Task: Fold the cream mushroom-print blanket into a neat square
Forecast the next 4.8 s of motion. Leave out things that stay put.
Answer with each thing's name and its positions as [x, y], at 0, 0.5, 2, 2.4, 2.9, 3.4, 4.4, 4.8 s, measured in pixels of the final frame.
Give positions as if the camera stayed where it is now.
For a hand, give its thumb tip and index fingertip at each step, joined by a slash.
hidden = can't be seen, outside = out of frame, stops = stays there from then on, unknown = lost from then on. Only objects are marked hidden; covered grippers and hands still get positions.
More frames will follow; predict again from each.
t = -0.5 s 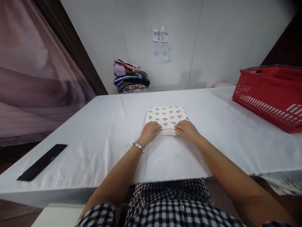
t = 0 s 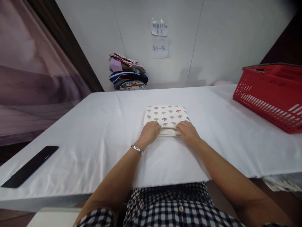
left hand: [161, 128]/[161, 130] [161, 130]/[161, 132] [162, 131]/[162, 132] [162, 133]/[163, 131] [142, 126]/[143, 128] [143, 130]/[145, 126] [147, 132]/[150, 131] [157, 124]/[158, 120]
right hand: [177, 128]/[176, 130] [177, 131]/[175, 132] [175, 133]/[173, 132] stops

